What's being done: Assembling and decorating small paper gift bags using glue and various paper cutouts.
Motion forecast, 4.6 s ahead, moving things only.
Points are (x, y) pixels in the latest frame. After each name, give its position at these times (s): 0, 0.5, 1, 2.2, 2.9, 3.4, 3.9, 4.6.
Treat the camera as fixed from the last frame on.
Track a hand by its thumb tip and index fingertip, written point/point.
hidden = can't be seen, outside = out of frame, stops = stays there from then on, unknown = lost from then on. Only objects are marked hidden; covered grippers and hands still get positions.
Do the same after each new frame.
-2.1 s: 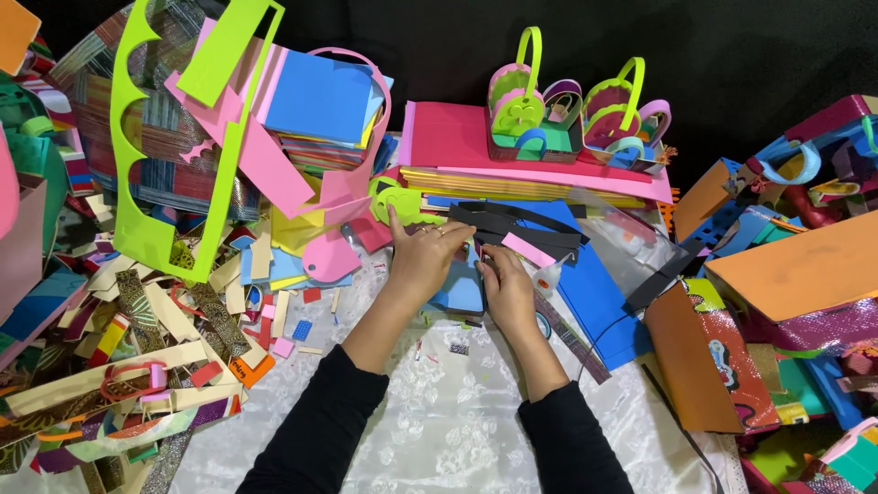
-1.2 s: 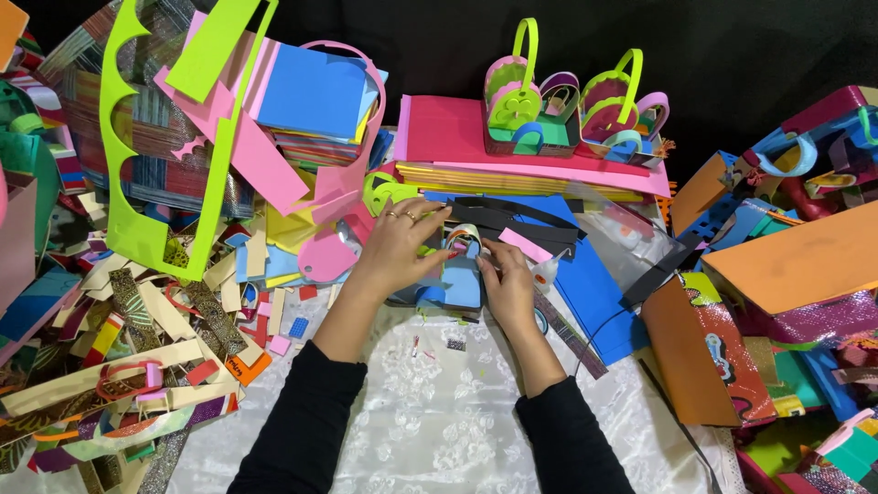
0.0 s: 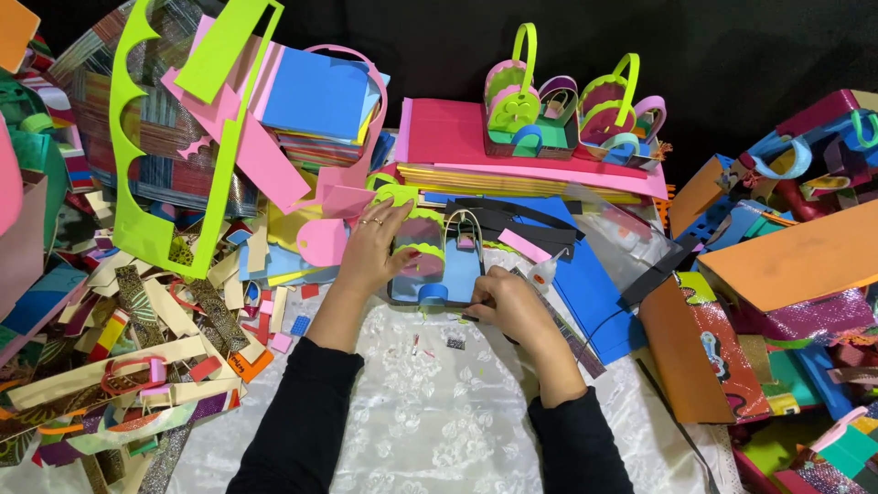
blue tray with green-trimmed cylinder: (436, 272) (440, 283) (443, 284) (454, 290) (456, 293) (458, 292) (448, 286) (443, 272)
beige-backed glitter paper strip: (464, 220) (473, 238) (473, 248) (479, 253) (481, 253) (483, 254) (475, 254) (475, 257)
left hand: (422, 253)/(413, 202) (434, 290)/(428, 221) (437, 287)/(427, 214) (458, 264)/(467, 243) (465, 260)/(470, 247) (465, 268)/(466, 254) (449, 284)/(451, 222) (424, 277)/(433, 206)
right hand: (469, 313)/(480, 306) (484, 265)/(490, 260) (486, 270)/(496, 262) (489, 274)/(492, 260) (497, 274)/(497, 254) (496, 272)/(496, 251) (492, 272)/(494, 246) (488, 273)/(488, 245)

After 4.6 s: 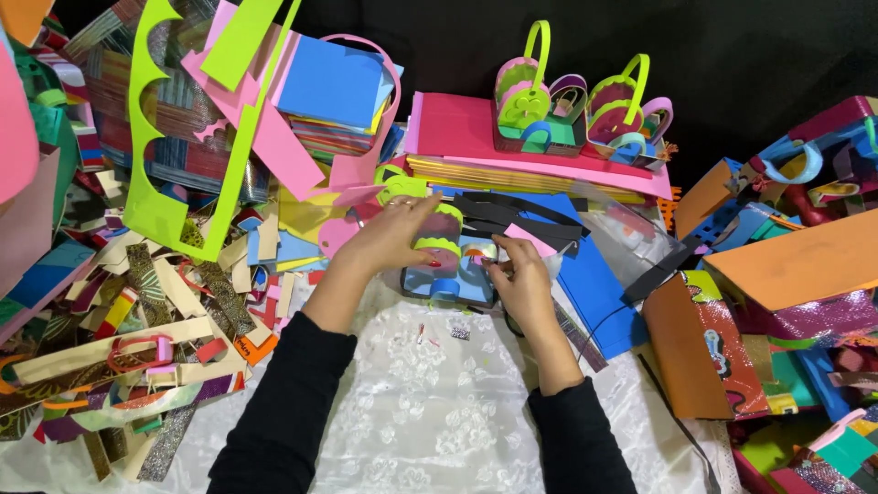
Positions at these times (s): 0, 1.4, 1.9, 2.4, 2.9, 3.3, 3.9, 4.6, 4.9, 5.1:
blue tray with green-trimmed cylinder: (447, 263) (437, 226) (437, 226) (437, 226) (440, 225) (442, 225) (442, 214) stops
magenta gift basket with green handle: (624, 128) (624, 128) (624, 128) (624, 128) (624, 128) (624, 128) (624, 128) (629, 130) (651, 103) (663, 82)
round pink cutout with hole: (338, 239) (338, 239) (338, 239) (359, 246) stops
left hand: (429, 267)/(441, 198) (384, 203)/(380, 147) (356, 202)/(378, 175) (350, 216)/(352, 175) (416, 272)/(409, 232) (413, 267)/(405, 242) (422, 266)/(407, 241) stops
right hand: (492, 267)/(493, 238) (492, 261)/(485, 241) (491, 259)/(481, 240) (491, 259)/(486, 238) (489, 259)/(488, 239) (492, 265)/(488, 237) (613, 211)/(612, 208) (630, 158)/(636, 144) (650, 141)/(658, 129) (663, 132)/(676, 114)

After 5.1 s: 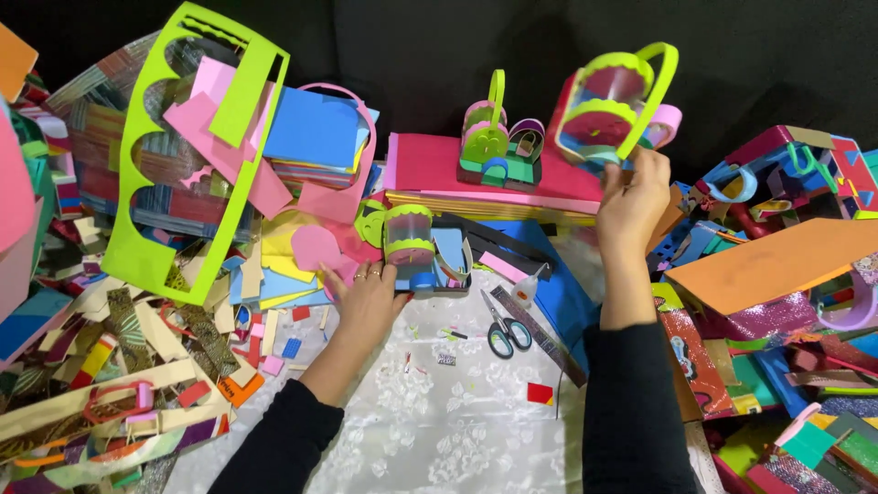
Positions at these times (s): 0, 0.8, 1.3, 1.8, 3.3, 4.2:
magenta gift basket with green handle: (612, 121) (437, 333) (434, 315) (431, 323) stops
small glue bottle: (525, 290) (525, 290) (525, 290) (525, 290) (519, 228) (518, 225)
left hand: (404, 295)/(390, 274) (440, 328)/(455, 321) (434, 307)/(451, 289) (423, 280)/(436, 260) (429, 288)/(439, 272) (430, 291)/(442, 278)
right hand: (617, 164)/(626, 147) (465, 361)/(455, 343) (452, 337)/(445, 325) (524, 284)/(564, 261) (542, 217)/(532, 214) (540, 216)/(528, 210)

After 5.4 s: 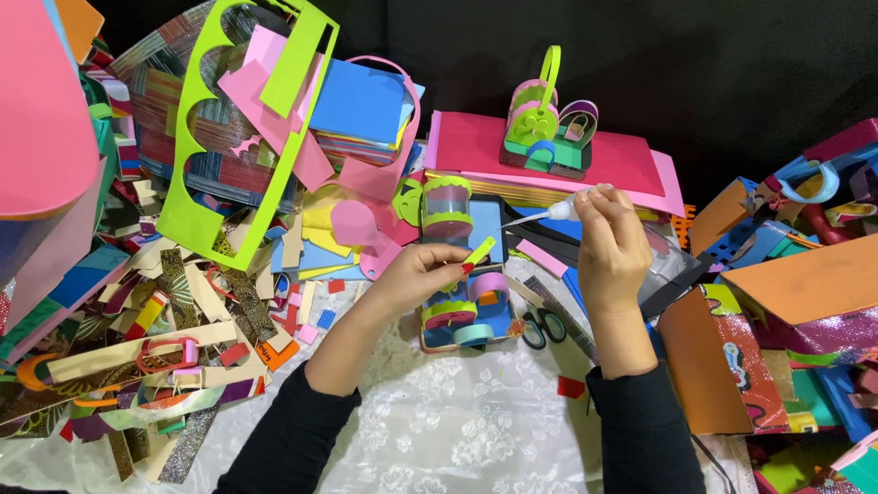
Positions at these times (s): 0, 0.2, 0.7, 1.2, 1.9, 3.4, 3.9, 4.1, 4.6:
small glue bottle: (564, 210) (562, 209) (563, 215) (548, 263) (539, 262) stops
left hand: (465, 272)/(478, 261) (463, 273)/(478, 261) (461, 269)/(474, 257) (460, 230)/(473, 212) (451, 260)/(473, 265) (438, 282)/(439, 276) (444, 322)/(438, 290) stops
right hand: (588, 198)/(577, 196) (585, 197)/(574, 196) (585, 206)/(575, 203) (537, 276)/(548, 259) (557, 279)/(575, 267) (453, 309)/(457, 304) (453, 304)/(452, 301) stops

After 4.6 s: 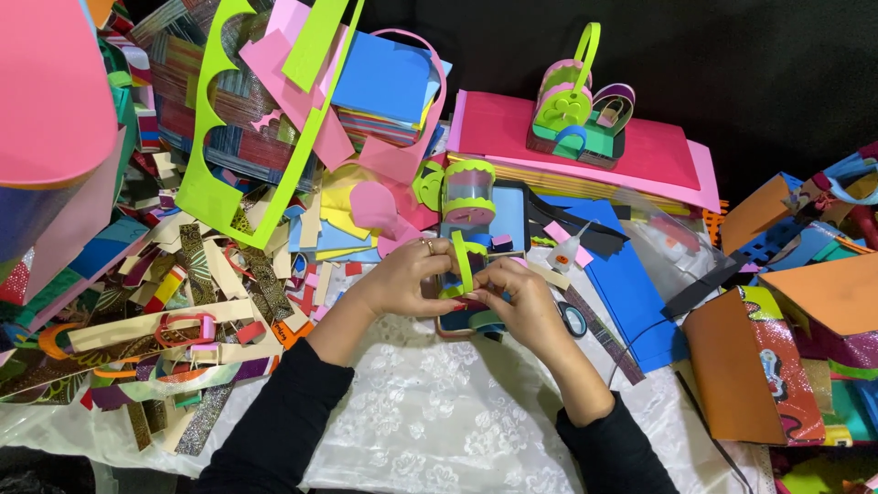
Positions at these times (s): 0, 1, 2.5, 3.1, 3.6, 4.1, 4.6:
left hand: (462, 306)/(456, 280) (457, 248)/(453, 248) (459, 235)/(480, 216) (454, 243)/(472, 222) (471, 298)/(462, 281) stops

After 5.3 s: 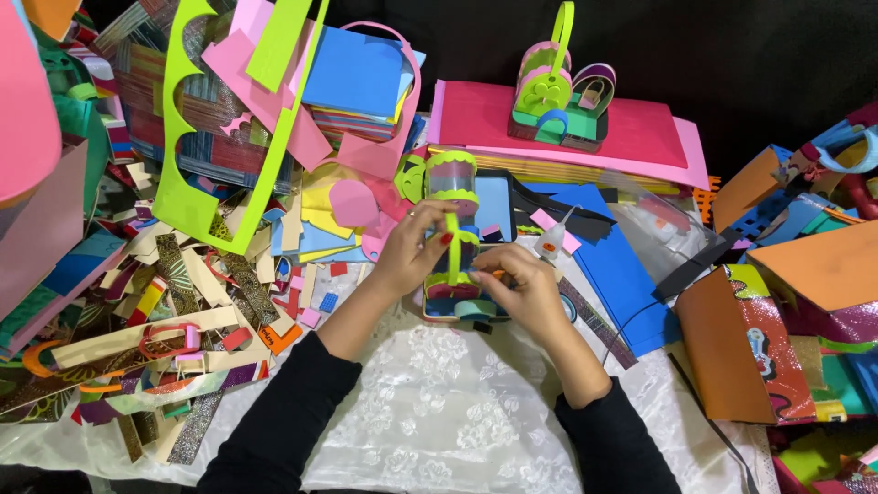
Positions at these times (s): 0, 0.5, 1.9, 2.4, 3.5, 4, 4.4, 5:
magenta gift basket with green handle: (461, 280) (465, 276) (495, 224) (646, 120) (653, 127) (651, 116) (652, 108) (655, 108)
left hand: (454, 236)/(448, 233) (451, 289)/(436, 229) (454, 252)/(408, 129) (480, 281)/(485, 251) (484, 280)/(491, 262) (484, 281)/(490, 266) stops
right hand: (473, 273)/(474, 265) (496, 257)/(494, 252) (552, 250)/(560, 229) (692, 162)/(700, 167) (629, 160)/(656, 147) (611, 157)/(620, 141) (617, 158)/(618, 143) (598, 148)/(601, 142)

